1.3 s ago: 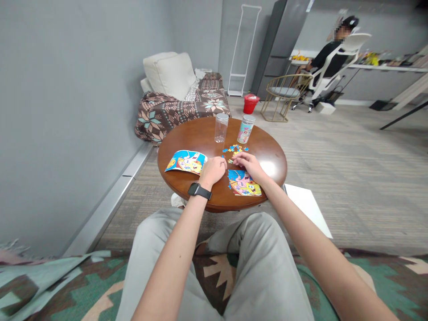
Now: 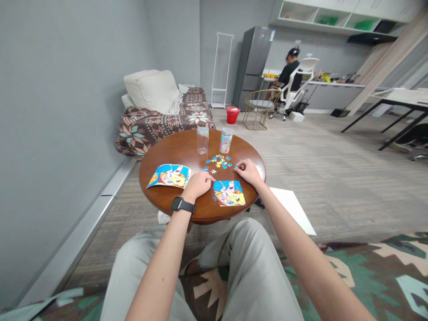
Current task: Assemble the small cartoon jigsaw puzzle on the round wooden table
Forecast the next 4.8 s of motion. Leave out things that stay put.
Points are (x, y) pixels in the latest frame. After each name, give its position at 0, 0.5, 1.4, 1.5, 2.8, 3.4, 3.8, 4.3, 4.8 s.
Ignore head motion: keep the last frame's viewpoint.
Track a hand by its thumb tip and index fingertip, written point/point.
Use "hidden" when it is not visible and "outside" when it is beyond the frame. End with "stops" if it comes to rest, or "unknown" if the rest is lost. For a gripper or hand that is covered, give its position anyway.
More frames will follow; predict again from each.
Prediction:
small blue jigsaw piece: (235, 169) (227, 170) (213, 179) (213, 176) hidden hidden hidden hidden hidden
small blue jigsaw piece: hidden hidden hidden hidden hidden (215, 156) (214, 158) (206, 177) (207, 179)
left hand: (207, 179)/(215, 182) (206, 177)/(213, 181) (209, 179)/(213, 181) (207, 178)/(212, 180) (228, 195)/(232, 191) (212, 177)/(216, 175) (199, 171)/(202, 171) (199, 172)/(203, 174) (199, 172)/(204, 175)
right hand: (235, 169)/(236, 168) (226, 170)/(226, 169) (213, 179)/(214, 179) (212, 176)/(215, 175) (237, 161)/(240, 159) (217, 158)/(213, 157) (215, 159)/(214, 159) (208, 179)/(208, 177) (209, 181)/(208, 180)

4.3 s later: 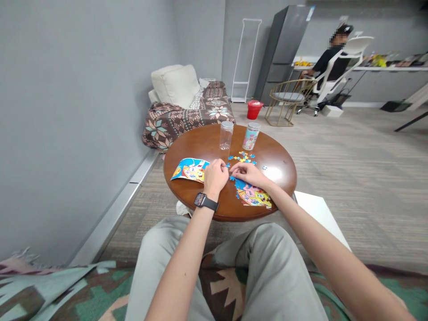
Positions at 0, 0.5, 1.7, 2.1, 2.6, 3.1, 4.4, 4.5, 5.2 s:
small blue jigsaw piece: (230, 173) (231, 176) (231, 178) (231, 173) (242, 160) (267, 169) stops
left hand: (222, 167)/(226, 170) (222, 167)/(226, 171) (223, 168)/(226, 171) (223, 168)/(227, 172) (264, 214)/(267, 198) stops
right hand: (231, 176)/(230, 174) (232, 178)/(231, 176) (234, 178)/(230, 179) (236, 174)/(231, 174) (248, 160)/(243, 160) (271, 179)/(265, 175) (273, 210)/(263, 205) stops

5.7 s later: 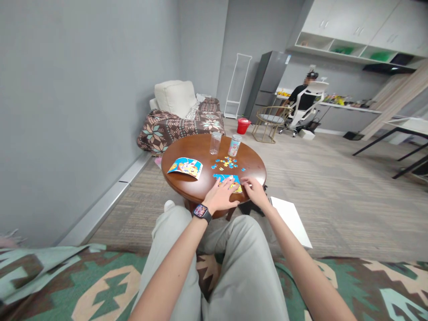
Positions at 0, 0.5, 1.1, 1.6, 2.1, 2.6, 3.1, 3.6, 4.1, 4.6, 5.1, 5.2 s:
small blue jigsaw piece: (243, 169) (243, 170) (241, 171) (218, 173) (219, 175) (220, 172) (221, 170) (221, 170) (229, 165) (238, 165) (236, 174) (237, 174)
left hand: (239, 202)/(239, 186) (227, 184)/(223, 179) (214, 180)/(218, 176) (212, 179)/(216, 176) (214, 180)/(220, 178) (212, 180)/(218, 176) (214, 181)/(218, 176) (214, 181)/(218, 177) (223, 190)/(231, 186) (225, 194)/(232, 191) (225, 195)/(234, 188) (225, 195)/(233, 186)
right hand: (246, 182)/(241, 179) (242, 171)/(243, 169) (242, 169)/(242, 169) (220, 174)/(218, 175) (219, 174)/(219, 174) (220, 172)/(220, 173) (221, 171)/(220, 173) (221, 171)/(220, 173) (235, 163)/(231, 164) (242, 162)/(240, 164) (239, 172)/(235, 177) (240, 172)/(235, 177)

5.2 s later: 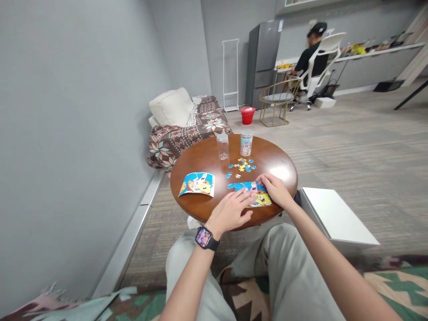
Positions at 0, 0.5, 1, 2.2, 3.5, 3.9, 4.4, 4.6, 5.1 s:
left hand: (251, 211)/(258, 197) (238, 197)/(236, 189) (240, 199)/(241, 191) (235, 198)/(236, 187) (238, 201)/(243, 198) (238, 201)/(243, 198) (239, 201)/(243, 200) stops

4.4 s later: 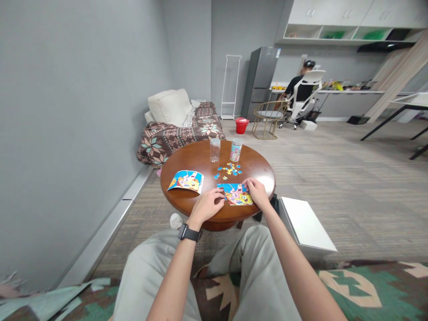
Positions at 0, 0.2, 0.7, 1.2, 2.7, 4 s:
small multicolored jigsaw piece: hidden hidden (220, 169) (218, 172) (226, 198) hidden
right hand: (247, 182)/(243, 186) (248, 181)/(243, 186) (245, 182)/(240, 187) (220, 176)/(217, 176) (229, 199)/(226, 201) (251, 182)/(244, 185)

